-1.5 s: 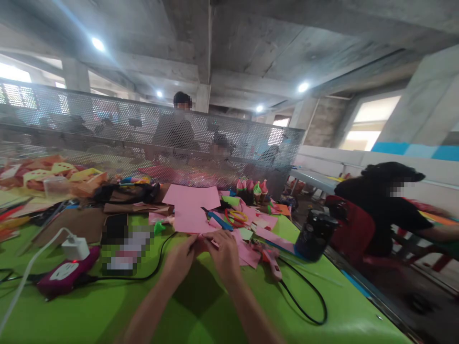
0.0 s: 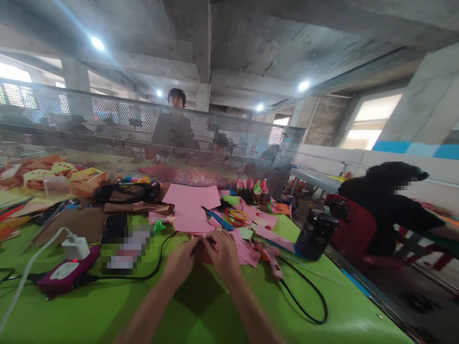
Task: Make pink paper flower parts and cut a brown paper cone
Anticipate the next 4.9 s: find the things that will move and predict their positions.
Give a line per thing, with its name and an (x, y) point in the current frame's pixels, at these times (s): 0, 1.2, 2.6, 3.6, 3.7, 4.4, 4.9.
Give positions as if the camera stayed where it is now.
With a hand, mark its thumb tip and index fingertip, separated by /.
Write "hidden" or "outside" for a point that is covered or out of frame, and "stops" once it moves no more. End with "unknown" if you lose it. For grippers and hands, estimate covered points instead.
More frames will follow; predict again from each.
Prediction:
folded pink paper flower piece: (203, 247) (196, 246) (208, 252) (209, 254) stops
left hand: (194, 251)/(204, 240) (190, 233)/(190, 234) (204, 243)/(203, 246) stops
right hand: (206, 239)/(203, 242) (212, 238)/(212, 232) (212, 235)/(215, 230) (207, 243)/(207, 239) (207, 243)/(207, 237) (213, 236)/(215, 238) (223, 226)/(220, 231)

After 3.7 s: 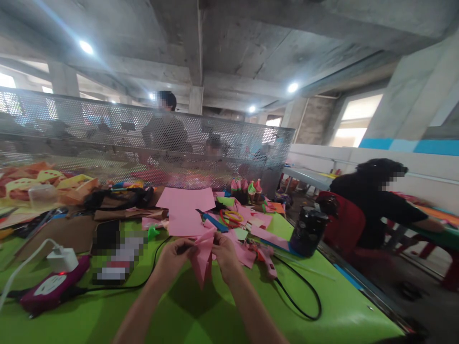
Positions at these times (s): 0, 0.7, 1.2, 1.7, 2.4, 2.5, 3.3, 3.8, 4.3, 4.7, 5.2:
right hand: (200, 246)/(201, 239) (207, 238)/(209, 241) (216, 228)/(214, 233) (209, 240)/(211, 241) (201, 245)/(202, 250) (201, 244)/(202, 249) (214, 232)/(210, 234) (211, 233)/(210, 237) (214, 229)/(209, 243) (202, 240)/(206, 243) (203, 238)/(206, 242)

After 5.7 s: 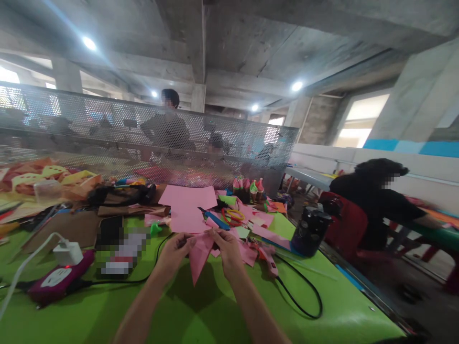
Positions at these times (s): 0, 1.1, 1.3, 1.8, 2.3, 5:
folded pink paper flower piece: (199, 253) (203, 247) (201, 243) (195, 244) (194, 247) (194, 236)
right hand: (211, 230)/(208, 236) (205, 239)/(205, 240) (209, 234)/(211, 235) (205, 237)/(207, 241) (202, 241)/(205, 244) (199, 236)/(203, 246)

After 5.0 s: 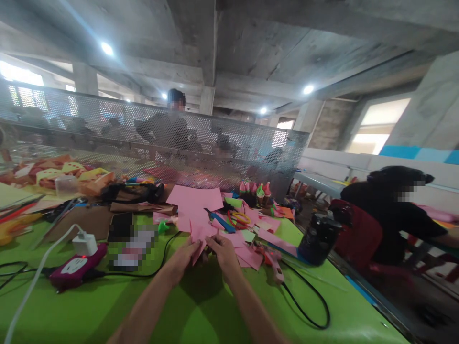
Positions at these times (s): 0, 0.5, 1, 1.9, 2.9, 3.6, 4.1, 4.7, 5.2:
left hand: (205, 240)/(206, 244) (206, 241)/(203, 247) (207, 242)/(205, 249) (206, 240)/(203, 244) (206, 241)/(202, 247) (211, 249)/(206, 243) (208, 247)/(204, 253) (201, 237)/(199, 241) (198, 238)/(197, 239)
right hand: (206, 237)/(209, 247) (206, 238)/(208, 244) (207, 239)/(210, 244) (206, 240)/(208, 245) (208, 238)/(211, 245) (210, 239)/(212, 238) (210, 238)/(212, 243) (207, 241)/(208, 242) (209, 242)/(207, 236)

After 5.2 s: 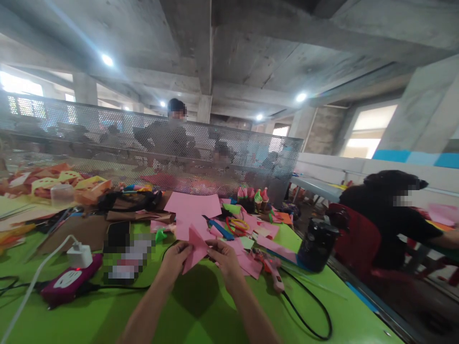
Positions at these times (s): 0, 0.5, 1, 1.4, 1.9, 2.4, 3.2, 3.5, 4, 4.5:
folded pink paper flower piece: (195, 248) (192, 256) (194, 259) (196, 254) (197, 251) (198, 249) (203, 249) stops

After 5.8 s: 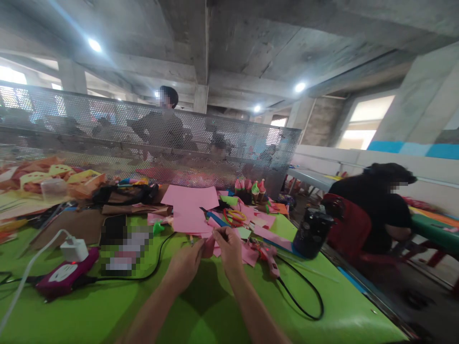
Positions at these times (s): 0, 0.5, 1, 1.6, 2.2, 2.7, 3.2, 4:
folded pink paper flower piece: (208, 247) (207, 246) (207, 244) (206, 242) (205, 235) (209, 235) (210, 237) (204, 245)
right hand: (215, 230)/(215, 236) (214, 231)/(214, 234) (209, 233)/(212, 239) (205, 236)/(209, 241) (206, 236)/(210, 241) (213, 232)/(214, 236) (210, 235)/(211, 237) unknown

